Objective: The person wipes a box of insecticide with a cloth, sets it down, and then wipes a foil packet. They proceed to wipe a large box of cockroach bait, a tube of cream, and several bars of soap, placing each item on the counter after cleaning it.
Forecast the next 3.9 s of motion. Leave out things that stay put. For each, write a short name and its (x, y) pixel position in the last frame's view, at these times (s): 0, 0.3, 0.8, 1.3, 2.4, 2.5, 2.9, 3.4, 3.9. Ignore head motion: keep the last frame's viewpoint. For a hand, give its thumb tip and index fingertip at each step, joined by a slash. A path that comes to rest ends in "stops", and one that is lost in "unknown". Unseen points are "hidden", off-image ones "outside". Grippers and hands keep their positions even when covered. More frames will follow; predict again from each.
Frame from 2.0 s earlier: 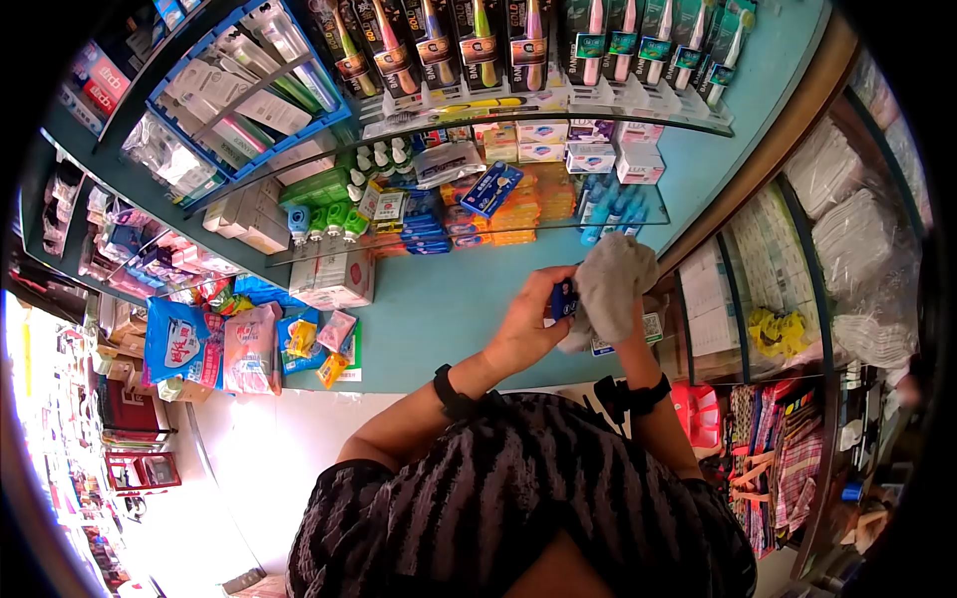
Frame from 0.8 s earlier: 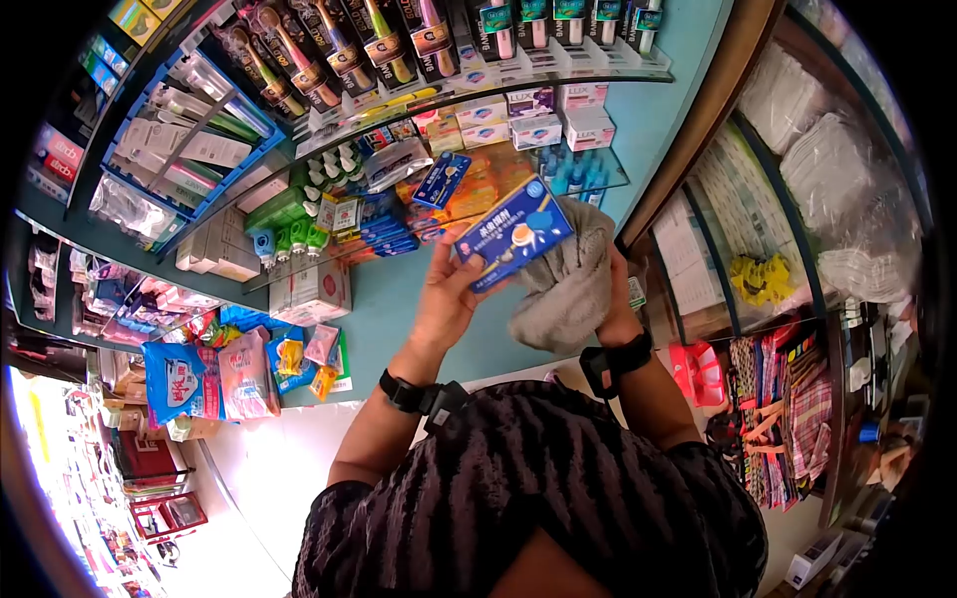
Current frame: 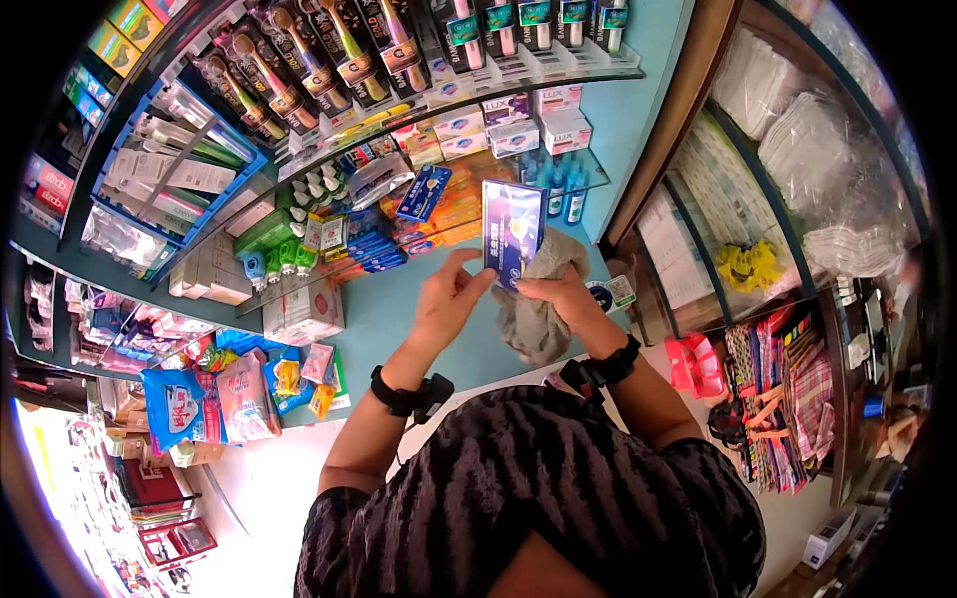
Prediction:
grey cloth: (541, 303) (553, 285) (571, 299) (589, 279) (644, 304) (638, 301) (612, 291) (587, 288) (528, 271)
blue insecticide box: (511, 235) (497, 277) (507, 264) (501, 258) (533, 303) stops
blue insecticide box: (423, 193) (423, 193) (423, 193) (423, 193) (423, 193) (423, 193) (423, 193) (469, 228) (487, 292)
left hand: (490, 273)/(468, 242) (481, 276)/(474, 228) (480, 273)/(474, 251) (485, 280)/(491, 274) (528, 320)/(510, 312) (523, 314)/(507, 303) (434, 220)/(397, 201) (463, 263)/(432, 216) (488, 325)/(465, 265)
right hand: (521, 284)/(514, 258) (529, 309)/(525, 281) (559, 265)/(556, 252) (581, 250)/(574, 241) (648, 276)/(644, 272) (642, 273)/(636, 269) (619, 268)/(609, 257) (575, 267)/(567, 262) (506, 242)/(506, 243)

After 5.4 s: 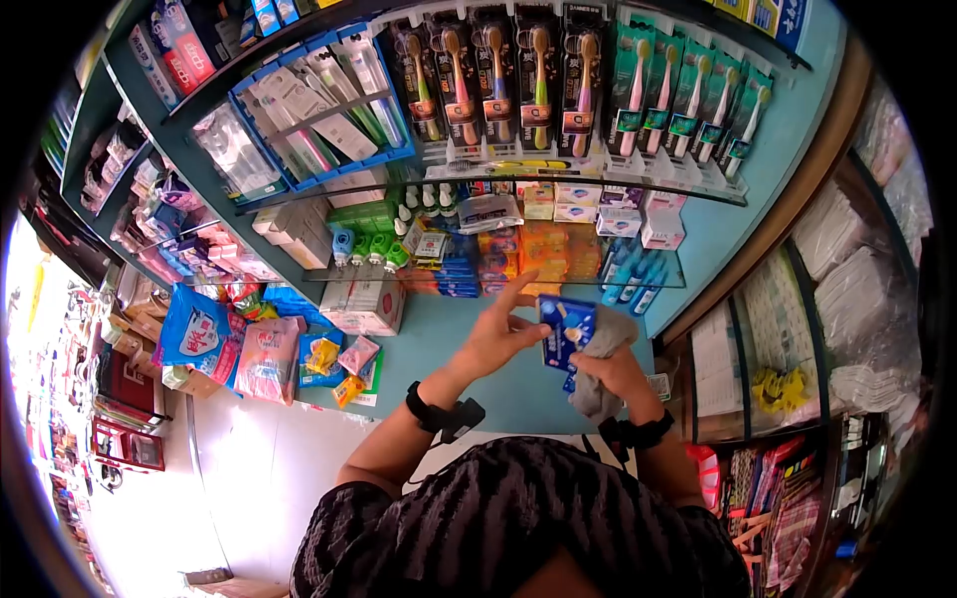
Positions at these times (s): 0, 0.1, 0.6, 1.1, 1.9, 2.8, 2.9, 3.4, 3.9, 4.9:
grey cloth: (603, 356) (599, 360) (600, 367) (593, 379) (605, 393) (678, 401) (682, 401) (698, 410) (702, 421) (692, 403)
blue insecticide box: (567, 332) (561, 337) (567, 310) (561, 335) (577, 352) (560, 355) (564, 360) (569, 364) (582, 372) (583, 377)
left hand: (545, 329)/(538, 290) (543, 329)/(543, 298) (537, 316)/(537, 309) (524, 330)/(531, 321) (537, 363)/(543, 350) (548, 368)/(543, 358) (551, 373)/(546, 361) (556, 381)/(551, 366) (572, 391)/(566, 377) (566, 367)/(561, 356)
right hand: (576, 356)/(578, 329) (574, 359)/(575, 332) (617, 326)/(600, 311) (603, 333)/(590, 324) (628, 334)/(620, 329) (718, 350)/(698, 353) (721, 354)/(703, 355) (736, 368)/(719, 365) (737, 383)/(720, 382) (722, 358)/(705, 359)

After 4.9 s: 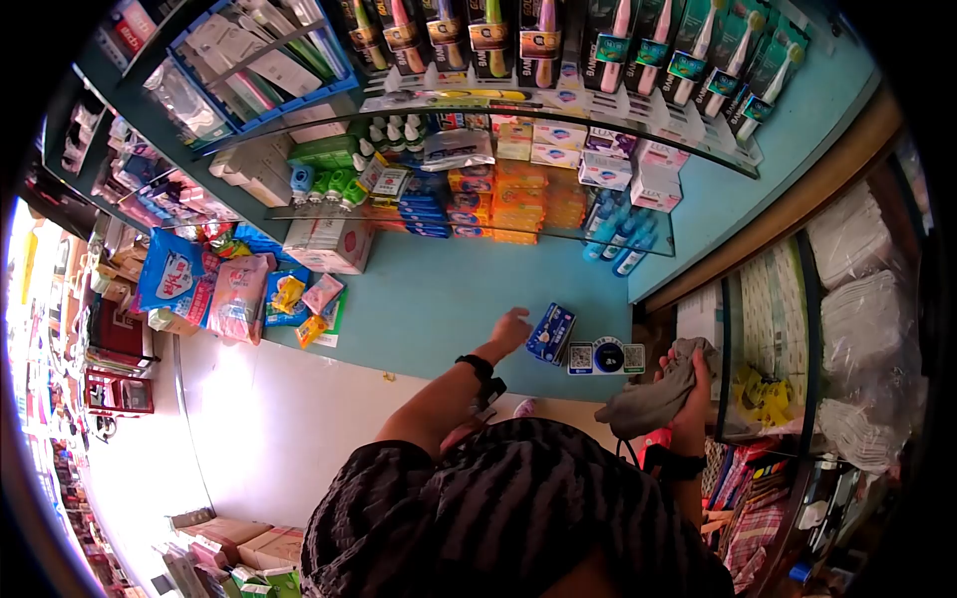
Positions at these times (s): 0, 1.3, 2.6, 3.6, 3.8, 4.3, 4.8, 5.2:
grey cloth: (658, 395) (592, 324) (564, 295) (499, 278) (507, 271) (529, 298) (549, 312) (600, 306)
silver foil packet: (458, 148) (458, 179) (480, 248) (440, 250) (447, 252) (439, 251) (464, 258) (512, 261)
left hand: (530, 325)/(526, 312) (443, 206)/(448, 181) (449, 240)/(459, 214) (424, 241)/(451, 216) (391, 232)/(440, 216) (384, 233)/(425, 222) (414, 230)/(454, 226) (439, 231)/(468, 241)
right hand: (701, 352)/(682, 347) (567, 321)/(577, 308) (612, 230)/(563, 212) (500, 213)/(498, 204) (510, 216)/(513, 207) (542, 223)/(541, 211) (542, 280)/(533, 272) (569, 305)/(578, 286)

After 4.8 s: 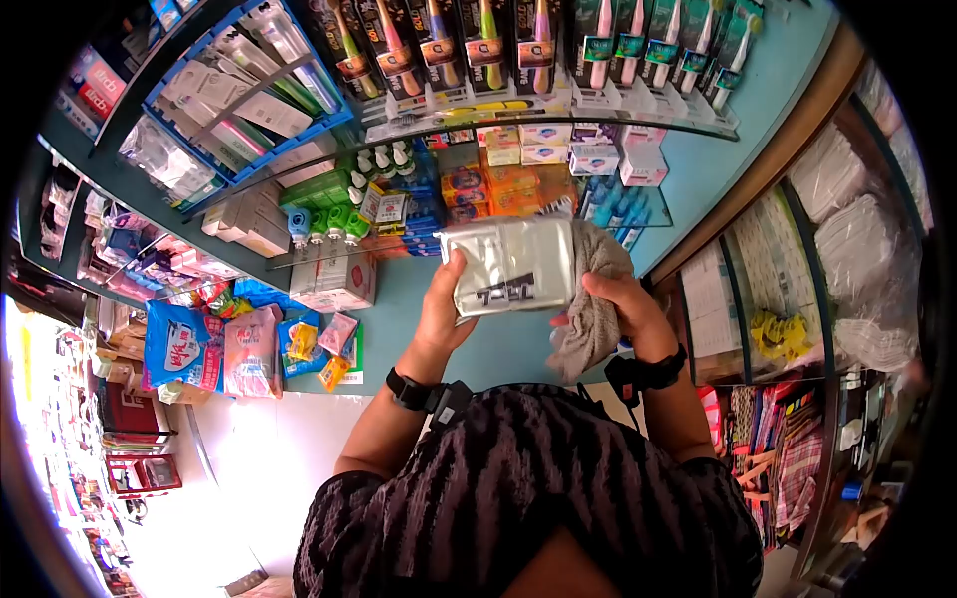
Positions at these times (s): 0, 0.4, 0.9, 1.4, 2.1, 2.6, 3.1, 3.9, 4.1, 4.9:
grey cloth: (595, 299) (632, 284) (629, 310) (643, 302) (644, 305) (656, 314) (689, 343) (696, 348) (681, 322) (493, 293)
silver foil packet: (510, 266) (548, 260) (560, 286) (573, 293) (577, 295) (558, 301) (553, 319) (565, 318) stops
left hand: (454, 249)/(486, 238) (472, 246)/(494, 251) (512, 298)/(518, 245) (527, 305)/(528, 263) (532, 320)/(534, 265) (519, 304)/(522, 292) (531, 322)/(531, 317) (549, 327)/(536, 319) (553, 308)/(546, 296) (507, 269)/(519, 254)
right hand: (584, 272)/(571, 267) (606, 290)/(608, 271) (626, 292)/(625, 275) (629, 289)/(631, 269) (631, 288)/(632, 265) (658, 287)/(658, 271) (703, 313)/(700, 306) (713, 318)/(712, 307) (695, 291)/(690, 276) (566, 272)/(573, 239)

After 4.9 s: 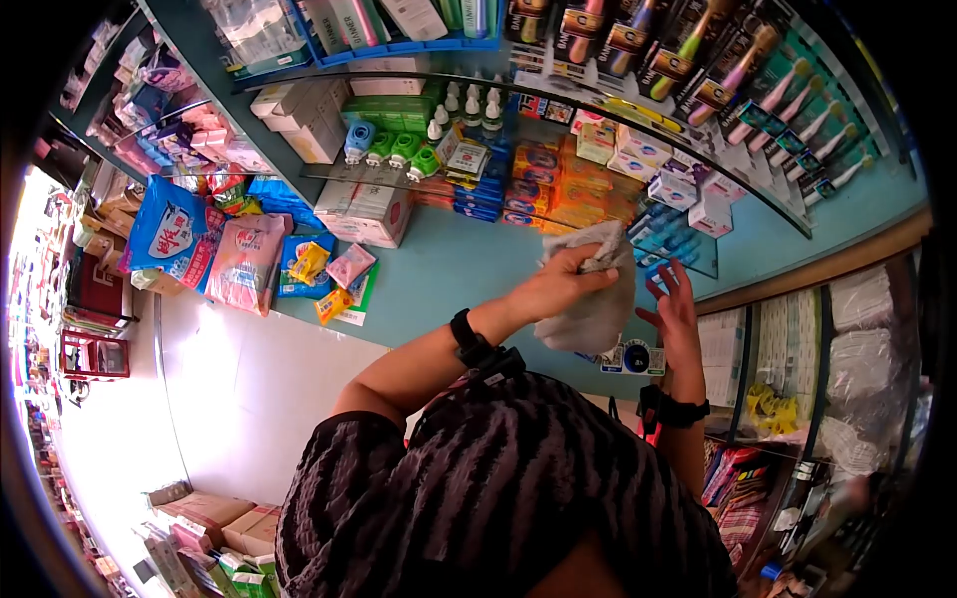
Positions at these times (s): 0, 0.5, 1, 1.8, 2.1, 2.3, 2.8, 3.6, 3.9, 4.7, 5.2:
grey cloth: (589, 292) (611, 311) (670, 348) (671, 336) (667, 345) (669, 349) (665, 343) (637, 218) (646, 267) (618, 327) (671, 297)
large cockroach bait box: (544, 109) (544, 109) hidden hidden hidden hidden (531, 143) (574, 250) (588, 264) (552, 222) (569, 225)
left hand: (619, 276)/(623, 263) (567, 182)/(564, 150) (528, 60)/(527, 58) (497, 43)/(515, 46) (496, 43)/(518, 46) (495, 47)/(519, 50) (536, 93)/(522, 74) (595, 271)/(599, 219) (593, 291)/(594, 235) (517, 174)/(512, 130) (487, 202)/(490, 135)
right hand: (658, 296)/(663, 265) (653, 286)/(639, 268) (705, 342)/(700, 326) (701, 327)/(698, 311) (694, 340)/(697, 323) (696, 343)/(698, 326) (691, 338)/(690, 318) (636, 219)/(657, 191) (657, 244)/(660, 223) (632, 298)/(634, 253) (663, 289)/(677, 240)

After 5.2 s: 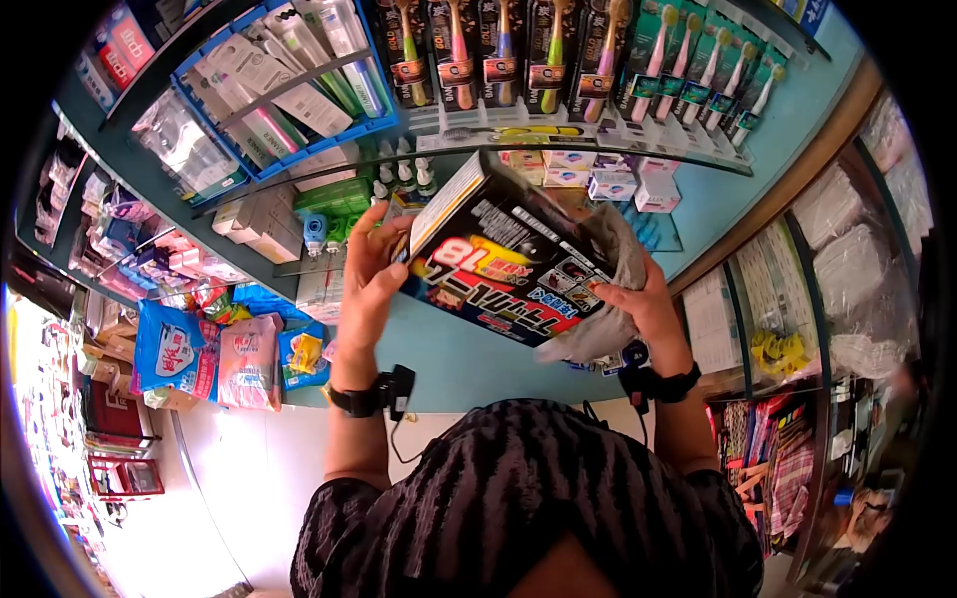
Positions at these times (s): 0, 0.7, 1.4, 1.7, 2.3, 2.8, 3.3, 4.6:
grey cloth: (610, 292) (601, 305) (660, 294) (658, 279) (617, 333) (588, 330) (588, 324) (573, 387)
large cockroach bait box: (508, 257) (490, 264) (575, 283) (585, 337) (546, 323) (546, 319) (537, 340) (492, 309)
left hand: (405, 270)/(399, 210) (411, 272)/(415, 251) (501, 324)/(509, 300) (556, 316)/(534, 287) (498, 291)/(471, 268) (573, 334)/(521, 282) (526, 341)/(527, 315) (446, 317)/(446, 302)
right hand: (597, 288)/(602, 237) (586, 310)/(589, 259) (655, 270)/(655, 240) (642, 299)/(642, 253) (603, 359)/(594, 304) (573, 364)/(566, 308) (586, 277)/(556, 263) (577, 331)/(552, 333)

